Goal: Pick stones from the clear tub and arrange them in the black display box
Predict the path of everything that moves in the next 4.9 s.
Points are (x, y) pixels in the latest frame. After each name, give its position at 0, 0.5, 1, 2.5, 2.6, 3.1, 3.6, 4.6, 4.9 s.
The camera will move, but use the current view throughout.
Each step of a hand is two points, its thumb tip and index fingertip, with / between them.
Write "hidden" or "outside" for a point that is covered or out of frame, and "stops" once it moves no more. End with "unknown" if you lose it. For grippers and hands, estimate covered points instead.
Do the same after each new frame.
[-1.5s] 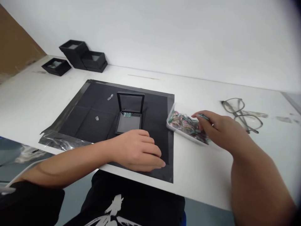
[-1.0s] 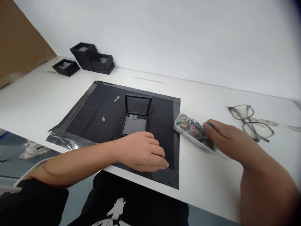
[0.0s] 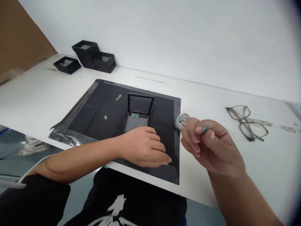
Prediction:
clear plastic tub of stones: (182, 122) (182, 122) (182, 122) (182, 122) (194, 130) (187, 141) (181, 143) (179, 144) (177, 143)
green stone: (205, 129) (151, 118) (141, 118) (140, 116) stops
left hand: (166, 164)/(169, 159) (164, 170)/(166, 167) (163, 168)/(159, 163) (171, 172)/(169, 158) (171, 166)/(172, 157) (167, 158)/(176, 148) (168, 159)/(163, 152) (170, 163)/(164, 153) (170, 164)/(165, 153)
right hand: (204, 130)/(197, 132) (153, 117)/(153, 120) (143, 118)/(145, 118) (199, 121)/(207, 126) (197, 129)/(203, 130) (179, 149)/(175, 147) (186, 140)/(186, 136) (187, 144)/(186, 145) (186, 143)/(184, 143)

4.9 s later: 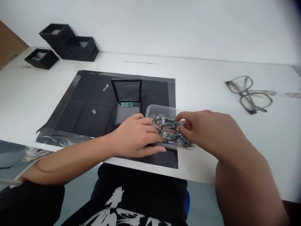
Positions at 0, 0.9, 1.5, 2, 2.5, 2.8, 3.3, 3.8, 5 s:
clear plastic tub of stones: (170, 128) (170, 128) (164, 129) (159, 123) (173, 105) (177, 96) stops
green stone: hidden (196, 109) (172, 129) (161, 130) (146, 132) (131, 133) (163, 141) (163, 149) (134, 109)
left hand: (165, 151)/(160, 141) (164, 150)/(159, 140) (169, 142)/(161, 124) (166, 150)/(166, 138) (145, 158)/(143, 152) (130, 131)/(134, 132) (162, 143)/(164, 141) (156, 147)/(165, 143) (98, 80)/(109, 78)
right hand: (182, 126)/(180, 127) (200, 105)/(191, 114) (174, 128)/(173, 132) (169, 151)/(167, 148) (176, 118)/(182, 112) (183, 104)/(188, 98) (154, 146)/(155, 129) (162, 163)/(162, 141) (131, 111)/(136, 107)

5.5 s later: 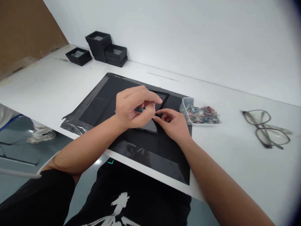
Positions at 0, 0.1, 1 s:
left hand: (150, 101)/(161, 104) (150, 100)/(161, 104) (165, 120)/(173, 124)
right hand: (154, 117)/(155, 114) (154, 116)/(155, 114) (168, 115)/(164, 116)

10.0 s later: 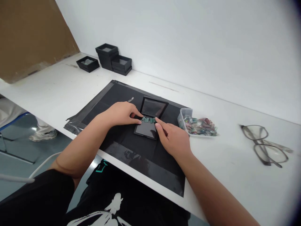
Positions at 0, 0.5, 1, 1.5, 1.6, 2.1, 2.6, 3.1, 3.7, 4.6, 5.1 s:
clear plastic tub of stones: (198, 125) (198, 125) (194, 123) (205, 157) (203, 159) (203, 159) (195, 153) stops
left hand: (140, 122)/(142, 117) (142, 122)/(143, 116) (153, 115)/(150, 119) (170, 169)/(170, 165) (170, 168)/(171, 165) (171, 171)/(177, 163) (169, 172)/(170, 164) (167, 166)/(169, 160) (168, 165)/(167, 159) (168, 164)/(178, 156) (168, 164)/(182, 153)
right hand: (158, 125)/(155, 118) (157, 126)/(156, 118) (201, 124)/(200, 126) (212, 143)/(209, 149) (213, 141)/(210, 143) (197, 142)/(194, 141) (202, 141)/(198, 140) (201, 140)/(203, 142) (206, 140)/(211, 142) (200, 135)/(193, 133) (195, 137)/(191, 138)

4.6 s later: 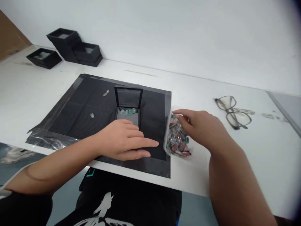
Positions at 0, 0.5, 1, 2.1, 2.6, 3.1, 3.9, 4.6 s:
grey-green stone: hidden hidden hidden (159, 156) (151, 148) (144, 141) (144, 145) hidden
left hand: (148, 154)/(157, 143) (148, 154)/(160, 140) (141, 144)/(154, 143) (151, 156)/(153, 147) (150, 152)/(149, 151) (142, 149)/(145, 153) (142, 152)/(141, 151) (119, 125)/(120, 122)
right hand: (178, 117)/(173, 116) (175, 120)/(173, 122) (179, 114)/(178, 113) (156, 151)/(154, 158) (146, 149)/(142, 152) (147, 153)/(144, 138) (143, 151)/(145, 144) (154, 141)/(148, 137)

